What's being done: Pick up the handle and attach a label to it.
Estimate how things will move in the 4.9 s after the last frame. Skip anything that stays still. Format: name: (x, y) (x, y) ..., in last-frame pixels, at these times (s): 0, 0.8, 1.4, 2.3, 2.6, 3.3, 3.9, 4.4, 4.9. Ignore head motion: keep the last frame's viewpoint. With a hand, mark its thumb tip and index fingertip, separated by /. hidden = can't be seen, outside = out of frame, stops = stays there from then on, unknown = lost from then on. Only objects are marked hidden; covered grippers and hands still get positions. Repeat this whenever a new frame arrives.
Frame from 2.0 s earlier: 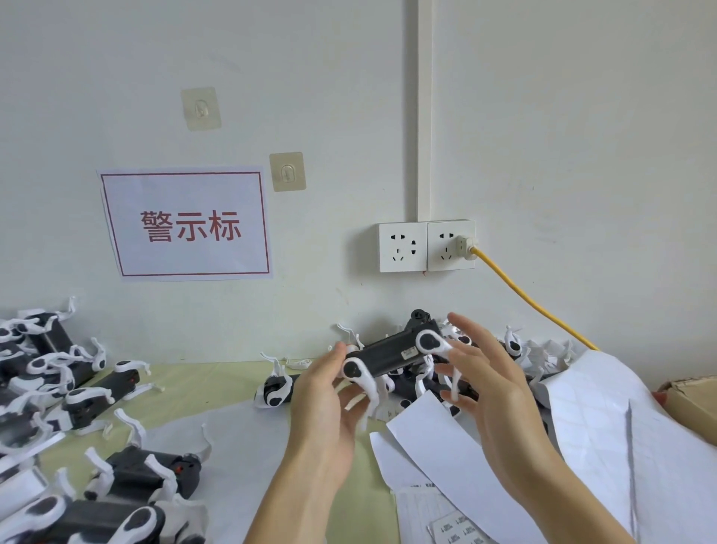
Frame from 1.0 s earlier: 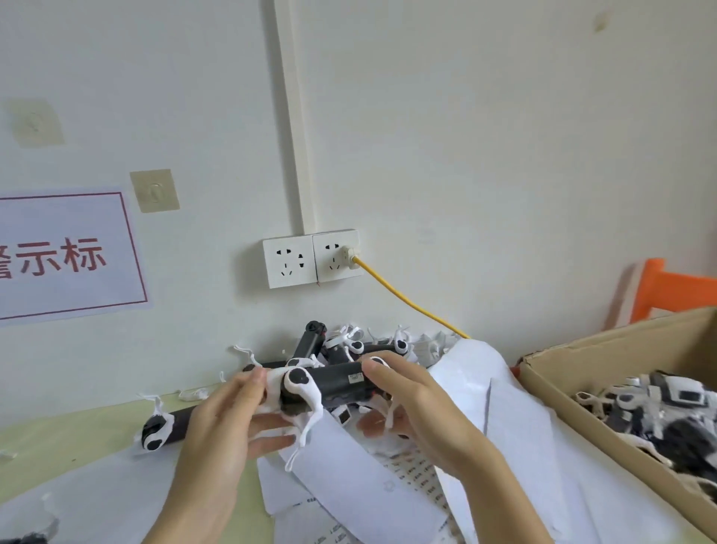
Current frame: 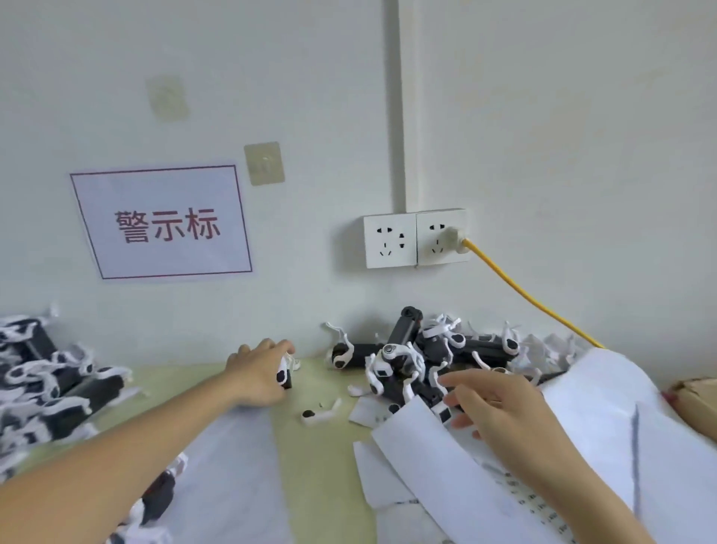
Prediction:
black handle with white legs: (280, 371) (295, 342) (331, 403) (305, 441) (268, 466) (256, 467) stops
long sheet of labels: (450, 477) (450, 477) (450, 477) (450, 477) (459, 503) (425, 473) (380, 429) (420, 426) (451, 486)
left hand: (285, 386)/(294, 356) (283, 322)/(299, 313) (348, 367)/(351, 395) (279, 444)/(330, 405) (308, 419)/(333, 363) (315, 339)/(333, 352) (386, 374)/(389, 355) (391, 373)/(397, 372) (437, 408)/(454, 404)
right hand: (459, 389)/(431, 380) (437, 394)/(410, 390) (365, 418)/(356, 420) (465, 458)/(483, 456) (468, 540)/(485, 478) (453, 389)/(441, 394) (439, 358)/(432, 328) (435, 372)/(423, 355) (490, 405)/(457, 373)

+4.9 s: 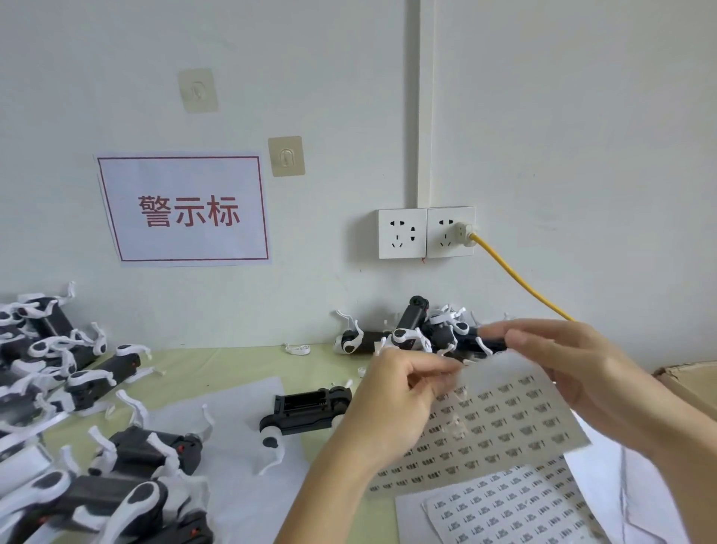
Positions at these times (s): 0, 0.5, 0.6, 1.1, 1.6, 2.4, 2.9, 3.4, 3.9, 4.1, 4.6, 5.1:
long sheet of labels: (476, 426) (470, 376) (468, 344) (451, 366) (440, 355) (444, 357) (446, 348) (437, 348) (465, 396) (453, 403) (429, 390) (429, 390)
small label sticker: hidden hidden hidden hidden hidden hidden hidden (417, 343) (390, 334) (389, 336) (384, 339) (417, 346)
left hand: (456, 372)/(472, 368) (434, 345)/(429, 317) (427, 337)/(428, 322) (429, 346)/(440, 323) (426, 346)/(434, 341) (419, 351)/(430, 359) (416, 346)/(429, 352) (410, 344)/(419, 351) (380, 335)/(392, 341) (380, 337)/(391, 344) (377, 343)/(387, 348) (366, 350)/(385, 342)
right hand: (512, 356)/(477, 340) (484, 346)/(484, 355) (489, 325)/(484, 335) (450, 338)/(445, 352) (439, 342)/(434, 352) (422, 348)/(414, 359) (423, 347)/(416, 359) (426, 353)/(418, 360) (489, 379)/(481, 359) (479, 363)/(466, 337) (401, 377)/(374, 361) (431, 355)/(413, 350)

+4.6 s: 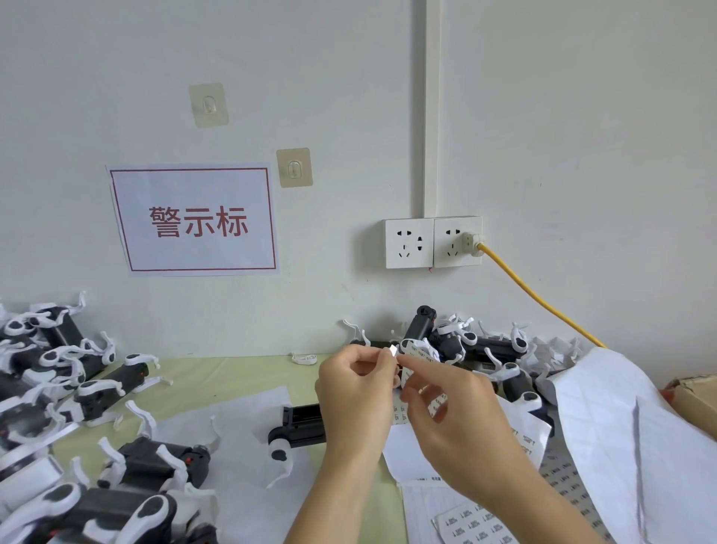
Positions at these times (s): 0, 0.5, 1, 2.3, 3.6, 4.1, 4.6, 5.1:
black handle with white legs: (308, 425) (308, 425) (329, 412) (405, 381) stops
small label sticker: (393, 351) (427, 358) hidden (425, 378) (422, 383) hidden hidden hidden
left hand: (386, 354)/(396, 360) (374, 361)/(394, 353) (311, 423)/(322, 392) (423, 397)/(420, 332) (421, 394)/(415, 334) (429, 393)/(420, 338) (420, 389)/(426, 341) (420, 390)/(427, 343)
right hand: (411, 390)/(384, 374) (441, 367)/(423, 362) (452, 390)/(432, 389) (428, 374)/(432, 390) (429, 381)/(434, 399) (431, 382)/(432, 394) (427, 396)/(431, 396) (424, 394)/(423, 390)

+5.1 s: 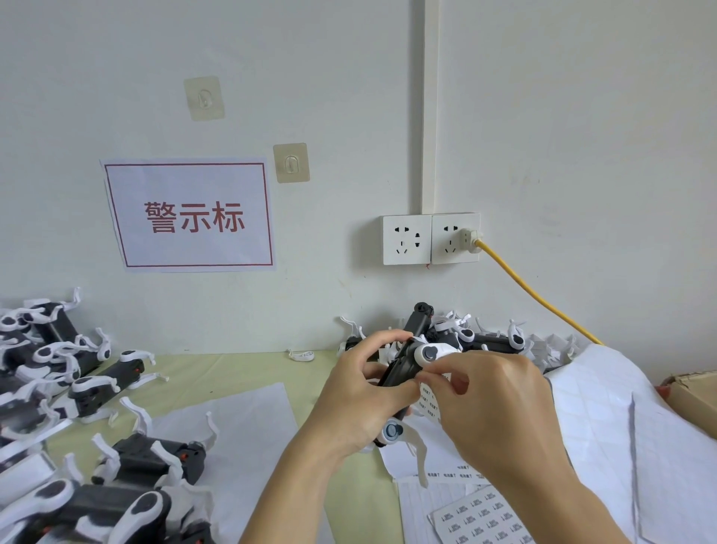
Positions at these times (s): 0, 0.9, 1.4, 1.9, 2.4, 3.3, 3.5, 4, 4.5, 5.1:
black handle with white legs: (399, 378) (391, 374) (387, 369) (383, 369) (402, 374) (413, 323) (396, 338) (419, 372) hidden hidden
long sheet of labels: (429, 404) (429, 404) (429, 404) (429, 404) (429, 404) (429, 404) (429, 404) (429, 404) (429, 404) (441, 370)
small label sticker: hidden (404, 356) (401, 354) (392, 351) (406, 342) (433, 326) (414, 345) (436, 376) hidden hidden
left hand: (417, 386)/(423, 339) (407, 368)/(406, 325) (399, 367)/(397, 323) (390, 360)/(395, 320) (423, 366)/(424, 320) (363, 314)/(383, 321) (346, 312)/(370, 322) (358, 339)/(380, 351) (390, 359)/(410, 372) (284, 345)/(284, 325)
right hand: (421, 390)/(419, 386) (444, 391)/(398, 360) (451, 382)/(407, 350) (466, 350)/(449, 341) (438, 341)/(423, 318) (464, 325)/(455, 303) (460, 356)/(429, 334) (453, 363)/(431, 366) outside (435, 390)/(415, 370)

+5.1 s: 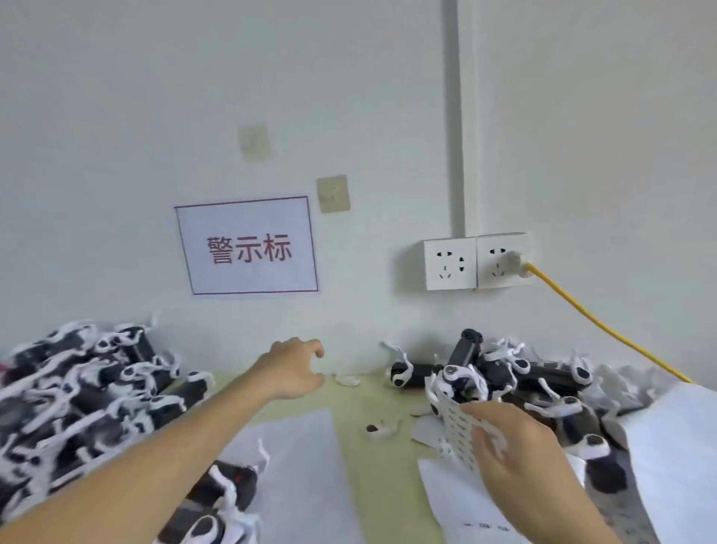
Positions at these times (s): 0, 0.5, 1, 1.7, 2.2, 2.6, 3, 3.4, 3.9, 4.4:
black handle with white legs: (170, 404) (169, 403) (270, 332) (377, 432) (367, 432) stops
long sheet of labels: (462, 428) (468, 425) (475, 431) (512, 451) (498, 438) (469, 436) (460, 429) (462, 441) (467, 441) (466, 451)
left hand: (320, 373)/(321, 352) (182, 411)/(171, 407) (253, 346)/(256, 328) (332, 446)/(369, 428) (484, 409)/(482, 402) (457, 403)/(466, 401) (456, 398)/(463, 399) (449, 402)/(459, 410) stops
right hand: (472, 429)/(451, 406) (474, 459)/(452, 428) (487, 435)/(482, 383) (511, 403)/(507, 411) (491, 394)/(483, 416) (468, 405)/(457, 415) (458, 406)/(457, 428) (448, 408)/(442, 430) (454, 408)/(445, 423) (463, 412)/(449, 422)

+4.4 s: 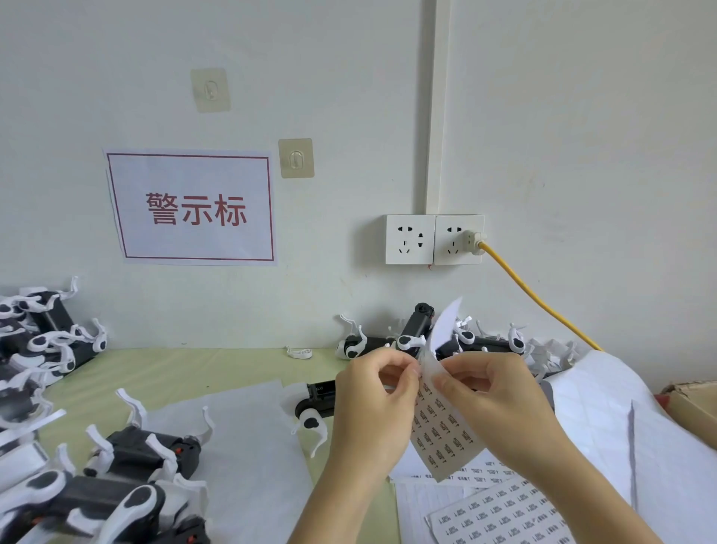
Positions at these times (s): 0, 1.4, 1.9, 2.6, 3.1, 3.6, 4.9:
black handle with white legs: (325, 398) (325, 398) (346, 398) (385, 375) (397, 379) stops
long sheet of labels: (443, 398) (457, 439) stops
small label sticker: (419, 361) (416, 352) (419, 358) (425, 367) (422, 379) (421, 383) (418, 376)
left hand: (414, 363)/(425, 370) (367, 352)/(388, 346) (330, 408)/(340, 375) (403, 374)/(386, 326) (417, 391)/(417, 323) (423, 393)/(420, 327) (421, 385)/(428, 332)
right hand: (430, 373)/(418, 381) (427, 367)/(406, 355) (447, 392)/(434, 400) (423, 362)/(424, 379) (427, 375)/(427, 392) (426, 378)/(427, 393) (420, 379)/(421, 380)

